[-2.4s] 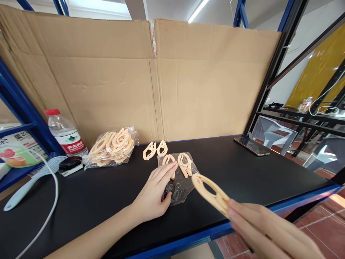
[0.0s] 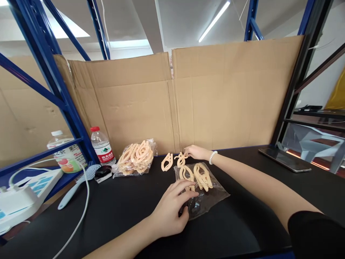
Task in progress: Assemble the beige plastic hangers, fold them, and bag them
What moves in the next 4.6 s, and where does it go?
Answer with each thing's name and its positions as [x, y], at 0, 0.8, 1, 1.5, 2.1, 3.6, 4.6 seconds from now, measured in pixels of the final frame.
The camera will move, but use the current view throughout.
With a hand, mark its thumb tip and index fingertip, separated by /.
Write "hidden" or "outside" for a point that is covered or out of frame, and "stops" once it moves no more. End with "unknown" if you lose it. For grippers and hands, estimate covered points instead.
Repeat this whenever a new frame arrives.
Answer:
folded beige plastic hanger: [181, 160] [190, 160] [194, 159] [195, 159] [197, 160] [232, 186] [195, 180]
left hand: [182, 208]/[201, 196] [182, 214]/[201, 200] [181, 213]/[201, 200] [182, 214]/[202, 200] [183, 212]/[202, 201] [184, 207]/[202, 196] [185, 207]/[196, 177]
right hand: [189, 156]/[184, 160] [194, 164]/[189, 157] [199, 159]/[193, 154] [195, 158]/[187, 156] [197, 157]/[193, 159] [254, 206]/[236, 197] [194, 200]/[189, 193]

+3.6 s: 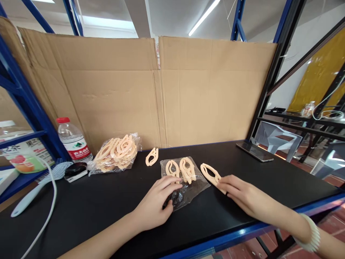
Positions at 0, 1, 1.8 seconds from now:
folded beige plastic hanger: [212, 177] [179, 174] [170, 173]
left hand: [167, 201]/[185, 189] [168, 200]/[179, 171] [171, 206]/[185, 187]
right hand: [229, 193]/[215, 187] [177, 193]/[172, 187] [162, 150]/[153, 155]

